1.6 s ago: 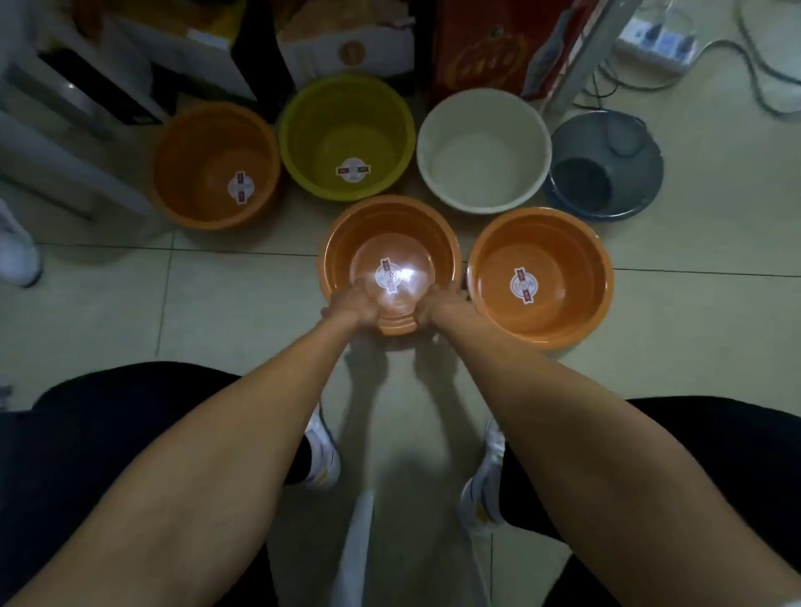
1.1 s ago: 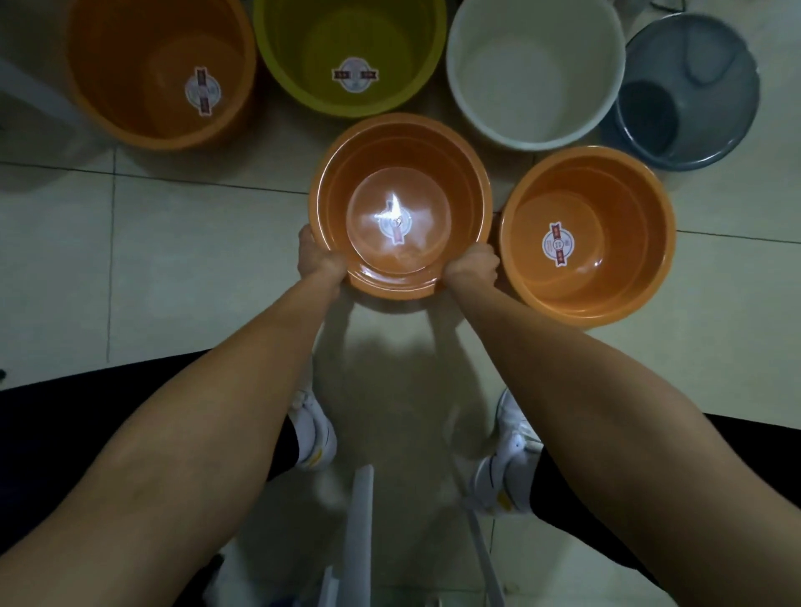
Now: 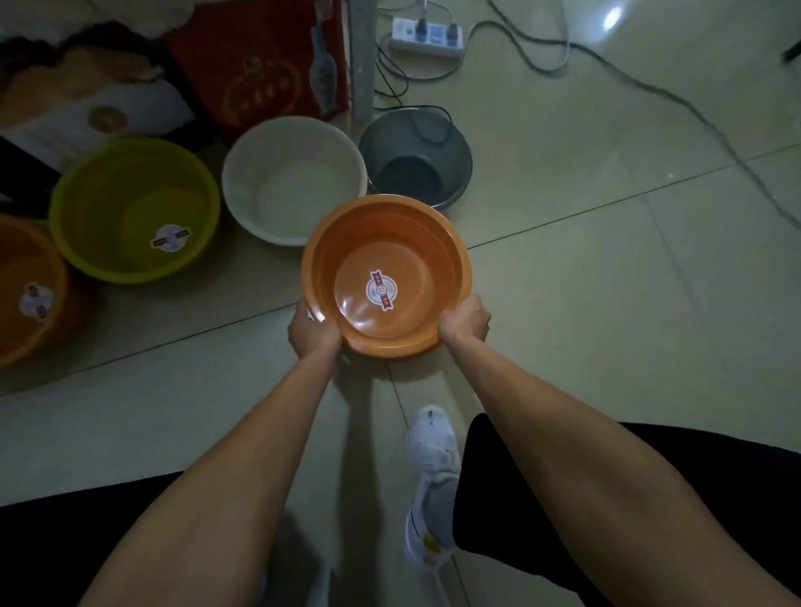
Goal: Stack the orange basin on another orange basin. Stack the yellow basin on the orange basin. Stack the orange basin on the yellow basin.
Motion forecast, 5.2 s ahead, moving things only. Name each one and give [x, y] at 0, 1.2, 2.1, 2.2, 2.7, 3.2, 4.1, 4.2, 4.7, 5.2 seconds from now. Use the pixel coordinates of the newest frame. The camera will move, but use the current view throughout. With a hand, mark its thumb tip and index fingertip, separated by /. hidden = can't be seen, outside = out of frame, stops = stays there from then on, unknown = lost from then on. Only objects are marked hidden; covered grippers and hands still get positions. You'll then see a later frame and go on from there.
orange plastic basin: [387, 275] [252, 359] [242, 351] [242, 351] [254, 372] [267, 354] [200, 326] [205, 328] [204, 328] [216, 343]
yellow plastic basin: [135, 210] [135, 210] [135, 210] [136, 209] [150, 221] [155, 300] hidden hidden hidden hidden
left hand: [324, 310]/[318, 296] [203, 411]/[197, 408] [85, 288]/[86, 298] [79, 285]/[90, 295] [140, 299]/[134, 291] [173, 373]/[189, 378] [134, 391]/[118, 376] [156, 388]/[116, 376] [119, 370]/[98, 372] outside
right hand: [454, 315]/[463, 310] [312, 361]/[329, 352] [180, 243]/[213, 246] [177, 237]/[214, 239] [239, 305]/[248, 298] [249, 263]/[248, 260] [264, 320]/[283, 304] [265, 332]/[293, 291] [247, 312]/[273, 276] [31, 307]/[44, 275]

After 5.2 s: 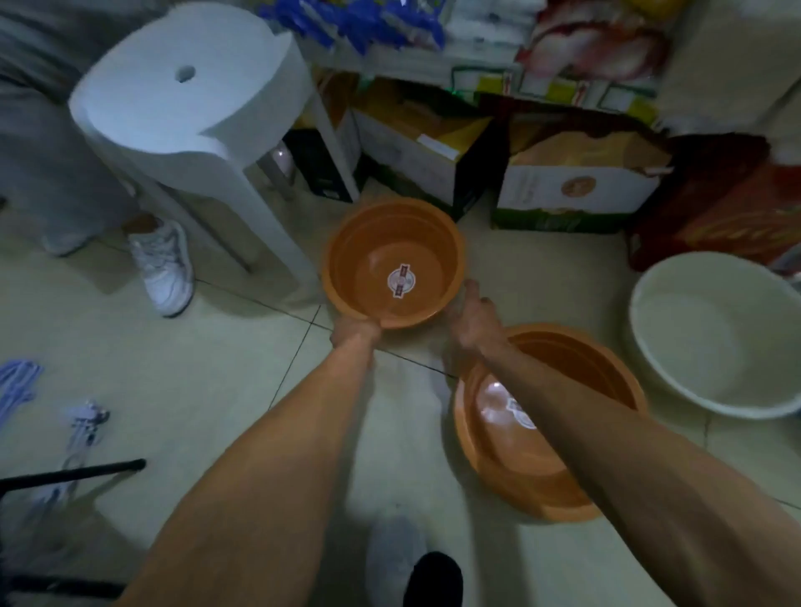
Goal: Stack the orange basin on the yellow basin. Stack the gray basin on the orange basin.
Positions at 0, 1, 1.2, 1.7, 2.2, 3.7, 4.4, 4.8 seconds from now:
orange plastic basin: [394, 264] [543, 330] [566, 391] [541, 420] [605, 473] [696, 345] [620, 466] [620, 475]
left hand: [378, 304]/[364, 308] [498, 371]/[491, 360] [527, 441]/[480, 403] [522, 466]/[457, 431] [548, 502]/[529, 501] [658, 344]/[627, 310] [662, 392]/[626, 364] outside
right hand: [447, 305]/[464, 283] [649, 423]/[644, 394] [669, 480]/[674, 473] [597, 485]/[674, 441] [678, 544]/[724, 550] [768, 418]/[757, 421] [780, 509]/[761, 526] outside

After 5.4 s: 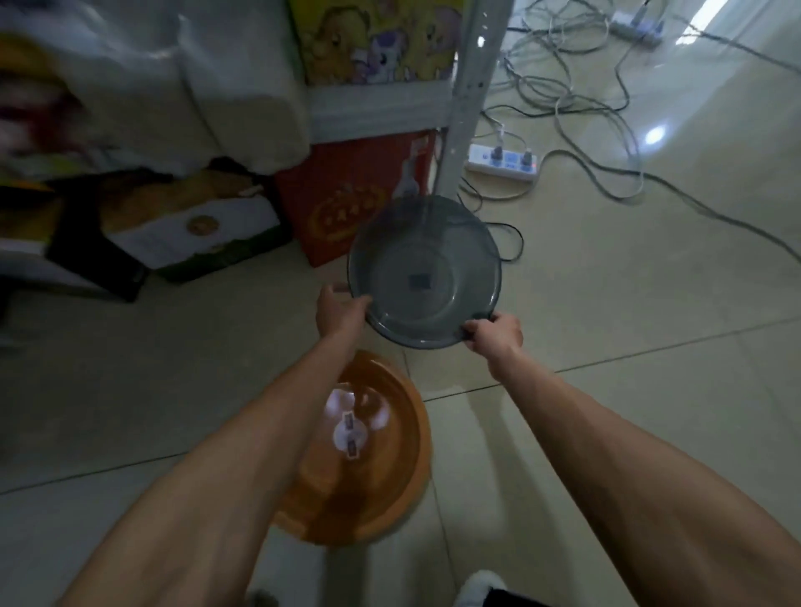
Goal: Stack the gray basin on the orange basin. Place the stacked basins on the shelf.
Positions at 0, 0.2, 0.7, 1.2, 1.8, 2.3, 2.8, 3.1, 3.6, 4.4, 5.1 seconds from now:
orange plastic basin: [347, 451] [347, 451] [352, 434] [356, 437] [310, 389] hidden hidden hidden hidden outside hidden
translucent gray basin: [424, 272] [355, 337] [335, 453] [343, 436] [244, 372] hidden hidden hidden hidden hidden hidden
left hand: [371, 298]/[352, 292] [292, 368]/[277, 366] [280, 501]/[258, 477] [292, 481]/[258, 467] [48, 514]/[35, 444] unknown
right hand: [462, 330]/[465, 325] [414, 388]/[415, 378] [399, 483]/[413, 435] [404, 456]/[418, 428] [420, 408]/[465, 366] unknown

